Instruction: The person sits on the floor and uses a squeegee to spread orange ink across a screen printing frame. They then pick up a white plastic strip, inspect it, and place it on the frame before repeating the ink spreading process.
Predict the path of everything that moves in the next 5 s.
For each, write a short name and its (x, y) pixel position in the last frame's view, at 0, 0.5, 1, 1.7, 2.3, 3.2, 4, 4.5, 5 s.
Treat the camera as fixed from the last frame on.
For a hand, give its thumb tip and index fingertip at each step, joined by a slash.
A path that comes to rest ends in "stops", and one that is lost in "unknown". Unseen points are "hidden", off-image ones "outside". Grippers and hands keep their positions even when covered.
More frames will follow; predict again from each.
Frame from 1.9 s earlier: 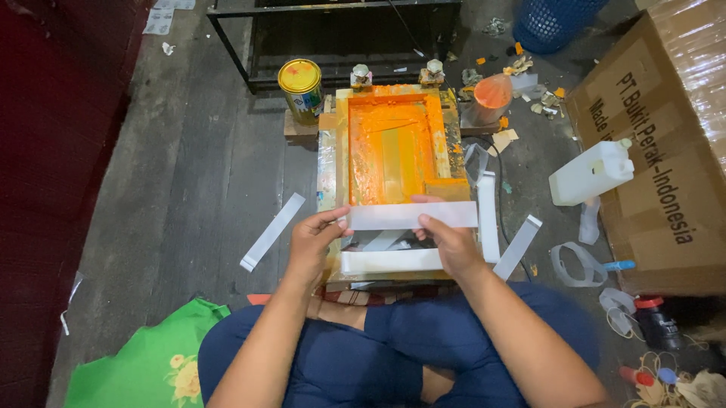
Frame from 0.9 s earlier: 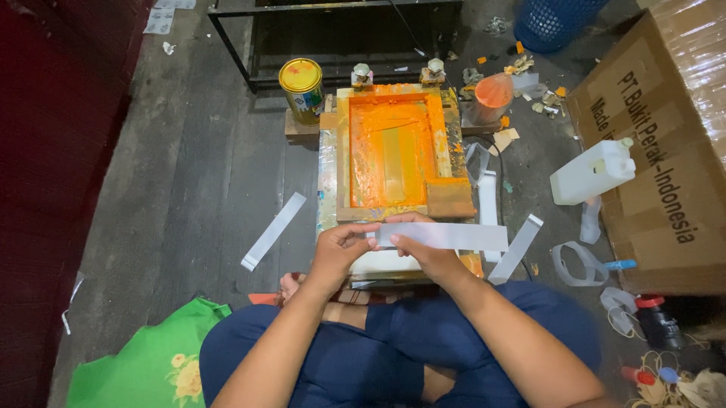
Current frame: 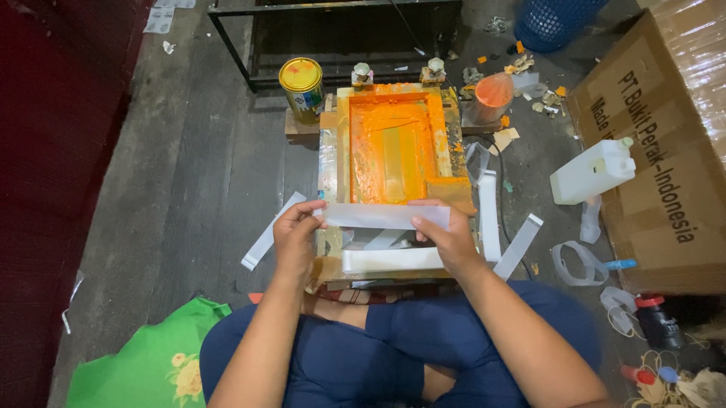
translucent white plastic strip: (382, 216) (375, 210) (374, 209) (347, 233) (357, 226) (390, 212) (392, 244) (379, 266) (373, 273)
left hand: (321, 217)/(321, 202) (315, 215)/(314, 202) (311, 207)/(303, 188) (385, 236)/(387, 218) (357, 219)/(360, 211) (341, 215)/(340, 209) (381, 270)/(378, 251) (371, 285)/(369, 265) (367, 286)/(364, 269)
right hand: (413, 218)/(412, 204) (428, 209)/(426, 198) (431, 207)/(428, 198) (393, 239)/(395, 230) (406, 228)/(405, 226) (438, 203)/(436, 203) (432, 196)/(424, 185) (424, 223)/(420, 192) (421, 219)/(411, 193)

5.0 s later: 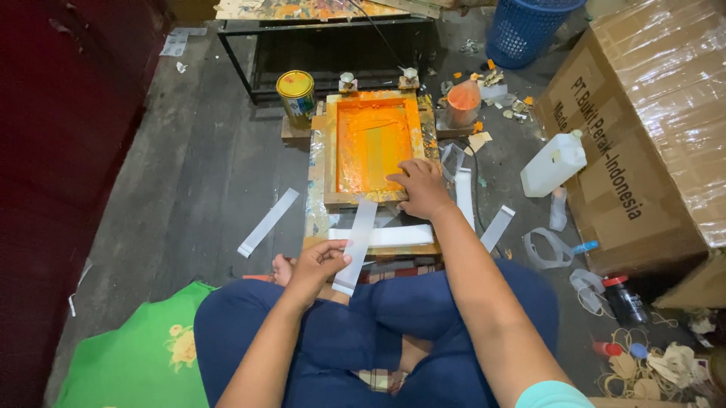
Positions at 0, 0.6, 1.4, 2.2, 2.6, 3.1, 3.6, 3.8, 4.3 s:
translucent white plastic strip: (355, 246) (356, 252) (375, 188) (374, 178) stops
wooden screen printing frame with orange ink: (375, 147) (374, 143) (372, 120) stops
wooden squeegee: (422, 179) (421, 172) (430, 124) stops
left hand: (349, 257)/(347, 244) (348, 260)/(344, 238) (373, 207)/(370, 194) (394, 224)/(383, 205) stops
right hand: (399, 203)/(390, 180) (402, 195)/(395, 176) (399, 157)/(401, 147) stops

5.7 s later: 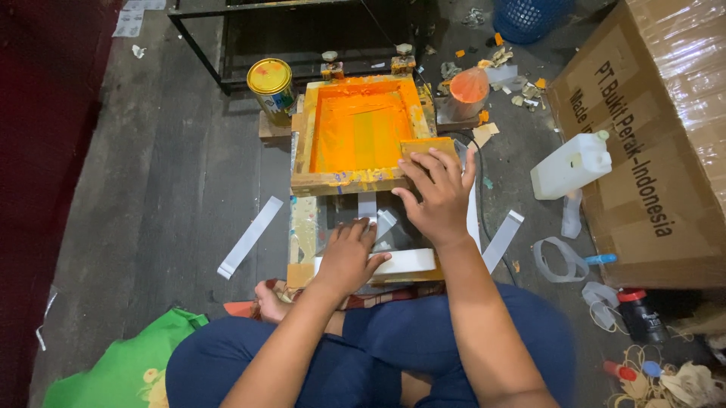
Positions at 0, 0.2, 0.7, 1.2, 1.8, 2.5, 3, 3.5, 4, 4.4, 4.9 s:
wooden screen printing frame with orange ink: (363, 133) (363, 135) (366, 150) stops
wooden squeegee: (430, 150) (428, 156) (422, 189) (411, 201) (379, 168) (381, 204) (382, 203) (371, 167) (375, 204) (375, 203) (367, 159)
left hand: (389, 254)/(375, 227) (387, 256)/(374, 227) (359, 248)/(353, 228) (326, 259)/(317, 233) (328, 215)/(322, 200) (327, 235)/(320, 216) (326, 237)/(319, 219) (328, 215)/(324, 199) (326, 231)/(321, 215) (327, 236)/(320, 219) (330, 212)/(323, 196)
right hand: (394, 186)/(400, 166) (397, 196)/(400, 169) (398, 219)/(394, 186) (402, 222)/(401, 185) (382, 176)/(373, 168) (386, 217)/(375, 201) (388, 222)/(376, 200) (374, 179)/(365, 167) (380, 219)/(369, 197) (382, 217)/(370, 198) (370, 166)/(363, 163)

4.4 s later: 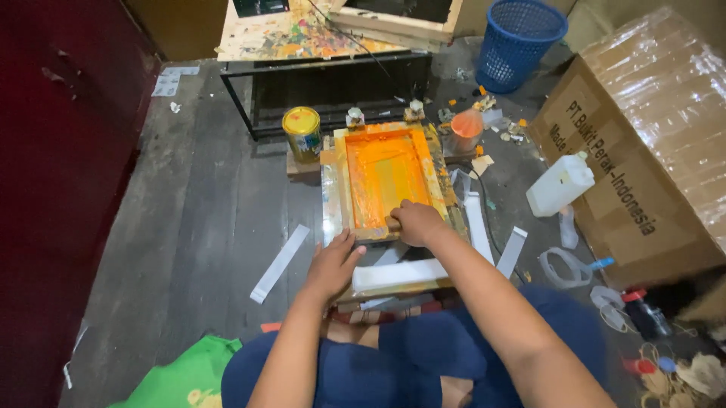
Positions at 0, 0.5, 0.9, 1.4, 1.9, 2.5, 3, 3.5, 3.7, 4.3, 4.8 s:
wooden squeegee: (399, 221) (389, 184) (393, 206) (397, 222) (390, 182) (400, 222) (396, 202) (392, 193) (395, 207) (398, 216) (390, 185)
left hand: (366, 244)/(355, 234) (366, 225)/(354, 215) (367, 233)/(355, 223) (365, 243)/(353, 233) (364, 227)/(354, 214) (363, 243)/(353, 232) (363, 231)/(353, 223) (364, 228)/(353, 218) (361, 235)/(353, 226) (362, 238)/(351, 228) (365, 224)/(353, 214)
right hand: (407, 232)/(394, 217) (393, 189)/(385, 188) (402, 218)/(387, 200) (404, 231)/(392, 220) (392, 186)/(388, 187) (402, 234)/(396, 219) (397, 206)/(394, 205) (395, 200)/(391, 195) (402, 221)/(393, 203) (399, 225)/(396, 220) (392, 189)/(391, 186)

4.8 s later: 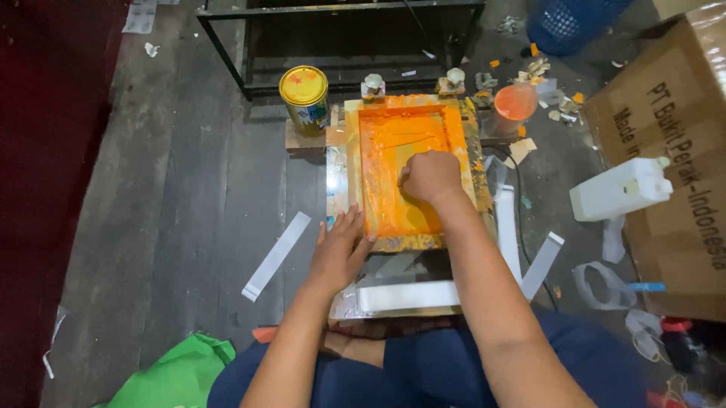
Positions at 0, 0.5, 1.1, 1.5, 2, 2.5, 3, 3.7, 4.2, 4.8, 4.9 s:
wooden squeegee: (411, 176) (418, 219) (418, 181) (414, 184) (418, 221) (411, 175) (413, 206) (416, 191) (412, 193) (418, 218) (418, 195)
left hand: (377, 233)/(363, 213) (373, 256)/(361, 235) (374, 234)/(362, 215) (376, 235)/(363, 213) (374, 257)/(360, 236) (376, 232)/(362, 211) (373, 245)/(361, 223) (375, 237)/(362, 217) (376, 241)/(363, 217) (377, 254)/(363, 233) (377, 242)/(364, 223)
right hand: (413, 182)/(410, 175) (421, 233)/(416, 215) (421, 187)/(419, 186) (415, 197)/(411, 186) (423, 237)/(414, 218) (415, 184)/(408, 179) (418, 224)/(411, 198) (418, 208)/(415, 195) (413, 215)/(407, 184) (416, 233)/(412, 225) (420, 204)/(418, 200)

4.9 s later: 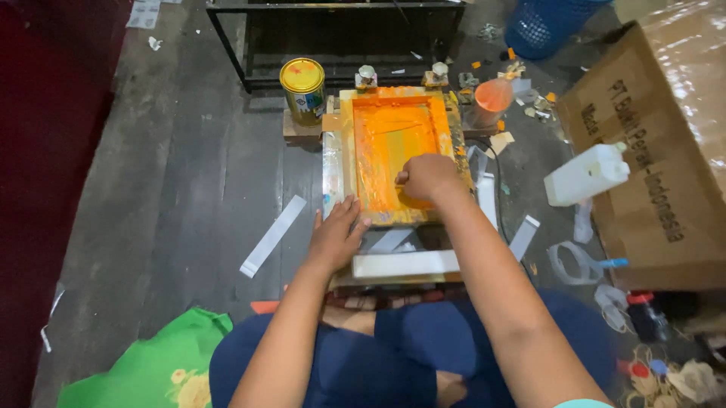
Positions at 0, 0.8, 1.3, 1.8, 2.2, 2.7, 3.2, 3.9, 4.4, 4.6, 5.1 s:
wooden squeegee: (408, 178) (410, 197) (410, 187) (403, 164) (407, 204) (423, 193) (402, 170) (445, 216) (450, 203) (449, 206) (444, 208)
left hand: (371, 216)/(359, 203) (370, 224)/(357, 208) (370, 221)/(358, 206) (370, 206)/(358, 192) (369, 226)/(357, 209) (369, 217)/(356, 202) (369, 205)/(357, 189) (368, 231)/(355, 213) (368, 232)/(358, 210) (361, 224)/(354, 206) (360, 220)/(355, 210)
right hand: (410, 186)/(408, 184) (415, 211)/(409, 193) (414, 194)/(410, 192) (407, 174)/(401, 167) (413, 217)/(406, 202) (431, 204)/(417, 185) (406, 184)/(395, 168) (457, 230)/(436, 202) (462, 216)/(432, 193) (459, 226)/(435, 193) (441, 230)/(425, 190)

